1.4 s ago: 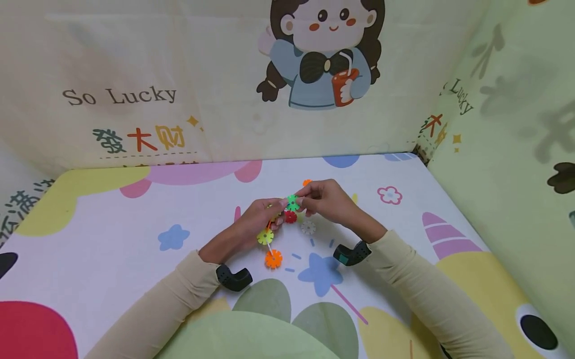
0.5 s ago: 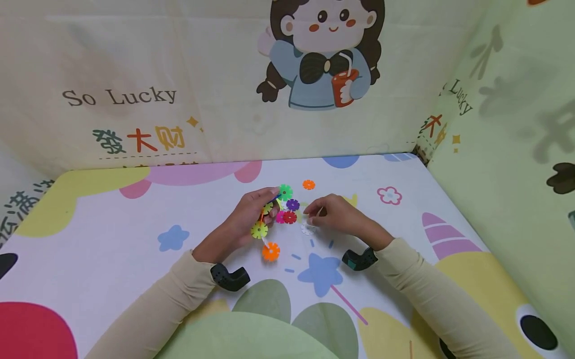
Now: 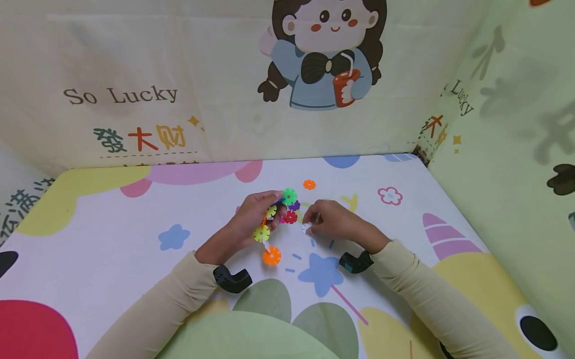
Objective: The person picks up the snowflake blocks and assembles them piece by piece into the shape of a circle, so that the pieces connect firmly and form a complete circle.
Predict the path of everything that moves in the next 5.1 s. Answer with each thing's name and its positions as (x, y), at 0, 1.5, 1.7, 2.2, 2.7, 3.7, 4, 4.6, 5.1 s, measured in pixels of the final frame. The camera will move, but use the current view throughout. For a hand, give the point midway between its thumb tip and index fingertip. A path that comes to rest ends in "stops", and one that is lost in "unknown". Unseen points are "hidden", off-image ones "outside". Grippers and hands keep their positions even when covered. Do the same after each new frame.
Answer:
multicolored snowflake block chain: (265, 226) (265, 232) (265, 232) (266, 234) (266, 235) (262, 235) stops
off-white snowflake block: (308, 228) (312, 202) (310, 201) (304, 204) (298, 205) (294, 201) (291, 202) (280, 198) (281, 197)
right hand: (306, 230) (309, 204) (309, 202) (305, 203) (301, 206) (299, 206) (298, 204) (292, 204) (292, 206)

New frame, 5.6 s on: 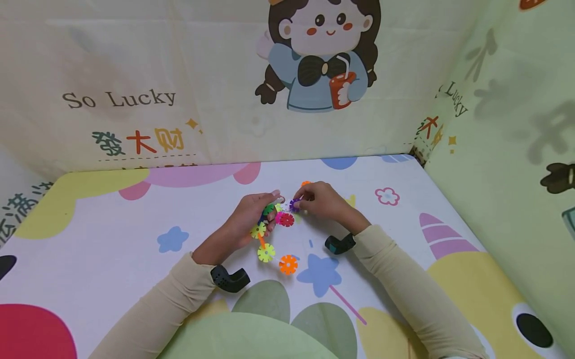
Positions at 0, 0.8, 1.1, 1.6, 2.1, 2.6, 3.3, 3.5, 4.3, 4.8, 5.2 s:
off-white snowflake block: (279, 200) (281, 201) (282, 203) hidden hidden hidden (270, 199) (269, 199) (272, 201) (270, 204) (270, 207)
purple snowflake block: (295, 206) (297, 195) (295, 198) (290, 202) (288, 205) (286, 199) (278, 191) (277, 191) (281, 194) (277, 197) (277, 200)
red snowflake block: (287, 219) (287, 219) (287, 219) (287, 219) (287, 219) (287, 219) (287, 219) (287, 220) (289, 224) (295, 211) (298, 203)
right hand: (294, 204) (298, 193) (296, 195) (292, 200) (291, 203) (294, 197) (287, 214) (284, 216) (288, 223) (297, 213) (297, 204)

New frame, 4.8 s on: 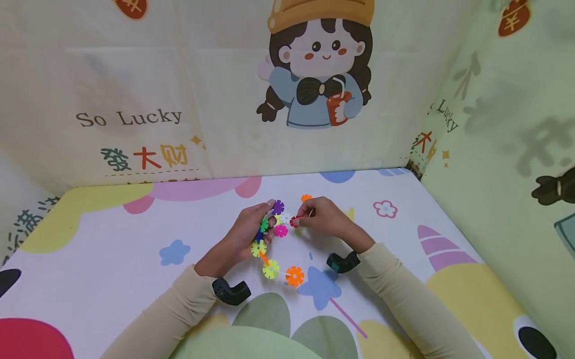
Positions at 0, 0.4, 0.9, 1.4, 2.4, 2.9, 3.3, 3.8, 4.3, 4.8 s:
off-white snowflake block: (270, 215) (270, 218) (272, 220) (273, 220) hidden hidden (262, 221) stops
purple snowflake block: (278, 207) (278, 210) (279, 213) (281, 213) (277, 216) (275, 218) (269, 213) stops
red snowflake block: (295, 221) (297, 213) (295, 210) (293, 211) (286, 215) (285, 212) (278, 208) stops
right hand: (297, 224) (296, 215) (298, 212) (294, 215) (287, 220) (285, 216) (288, 212) (287, 215) (285, 219) (287, 223)

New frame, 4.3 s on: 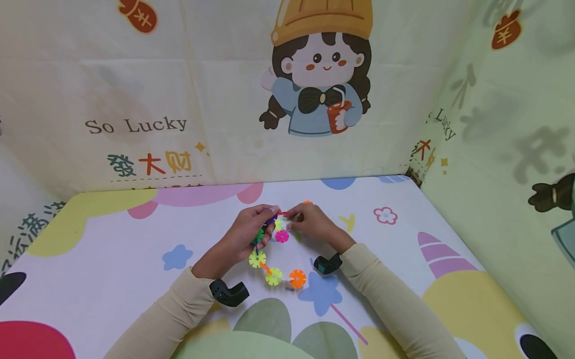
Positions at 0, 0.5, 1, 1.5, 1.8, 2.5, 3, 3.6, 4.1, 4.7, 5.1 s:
purple snowflake block: (270, 220) (271, 220) (272, 221) (271, 221) (268, 215) (266, 214) (265, 214) (265, 217) (260, 214) (265, 224) hidden
white snowflake block: (288, 224) (291, 225) (299, 216) (301, 209) (297, 210) (292, 215) (289, 216) (288, 215) (287, 211) (275, 209) (276, 209)
right hand: (286, 224) (288, 228) (295, 217) (299, 209) (297, 211) (294, 214) (290, 217) (290, 214) (296, 217) (283, 232) (280, 237)

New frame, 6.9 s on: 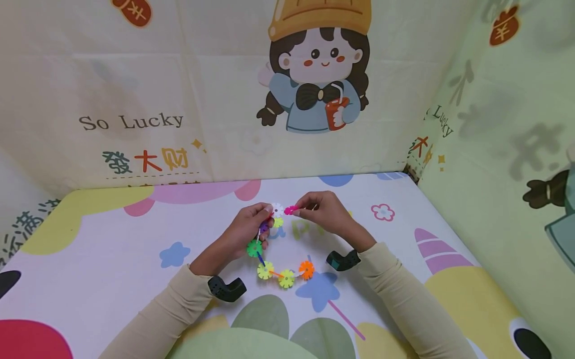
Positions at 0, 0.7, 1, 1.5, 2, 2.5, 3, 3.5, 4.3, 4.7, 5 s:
multicolored snowflake block chain: (262, 265) (262, 265) (262, 267) (261, 266) (273, 271) (267, 271) (264, 273) (274, 281) stops
off-white snowflake block: (259, 237) (259, 239) (260, 241) (259, 242) (265, 247) (259, 248) (256, 252) (263, 260) stops
purple snowflake block: (263, 228) (265, 230) (265, 231) (264, 232) (266, 236) (262, 237) (260, 241) (263, 250) stops
red snowflake block: hidden hidden hidden hidden (272, 224) (266, 228) (266, 233) (267, 238) (265, 236) hidden hidden
white snowflake block: (276, 210) (277, 213) (278, 215) (277, 216) (278, 218) (273, 220) (271, 224) (273, 228) (271, 227) (267, 222) (264, 222)
pink snowflake block: (291, 210) (289, 212) (288, 214) (286, 214) (286, 216) (283, 218) (282, 221) (283, 224) (281, 222) stops
orange snowflake block: (304, 201) (304, 201) (304, 201) (304, 201) (304, 201) (304, 201) (304, 201) (304, 203) (308, 209) (302, 211) (294, 214)
left hand: (274, 212) (275, 216) (275, 219) (274, 220) (275, 221) (269, 220) (277, 218) (280, 222) (278, 219) (284, 221) (283, 222)
right hand: (294, 213) (290, 216) (290, 218) (288, 220) (289, 220) (304, 210) (310, 200) (307, 205) (312, 209) (307, 211) (301, 213)

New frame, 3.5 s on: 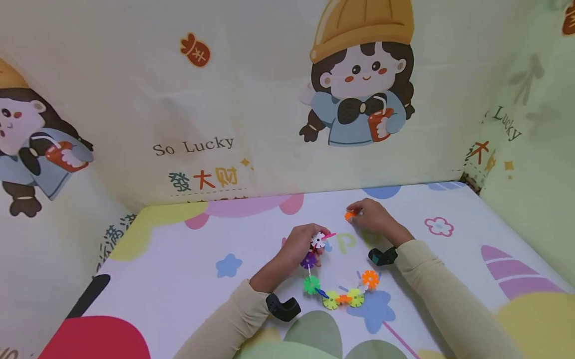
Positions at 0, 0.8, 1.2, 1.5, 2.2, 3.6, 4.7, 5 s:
multicolored snowflake block chain: (322, 293) (320, 291) (319, 290) (318, 290) (319, 295) (318, 292) (314, 285) (316, 283)
purple snowflake block: (309, 261) (307, 259) (307, 260) (305, 262) (307, 266) (304, 266) (300, 257) (297, 257)
white snowflake block: (318, 240) (317, 239) (312, 234) (309, 234) (309, 236) hidden (310, 239) (305, 236)
pink snowflake block: (329, 236) (327, 234) (326, 232) (325, 233) (325, 237) hidden (318, 232) (311, 228)
orange snowflake block: (349, 215) (354, 222) (349, 223) (341, 226) (335, 236) (335, 237) (327, 230) (320, 225)
left hand: (325, 234) (323, 231) (329, 233) (328, 235) (329, 237) (329, 238) (318, 225) (313, 221)
right hand: (351, 217) (357, 221) (352, 223) (347, 225) (340, 234) (337, 238) (335, 230) (328, 232)

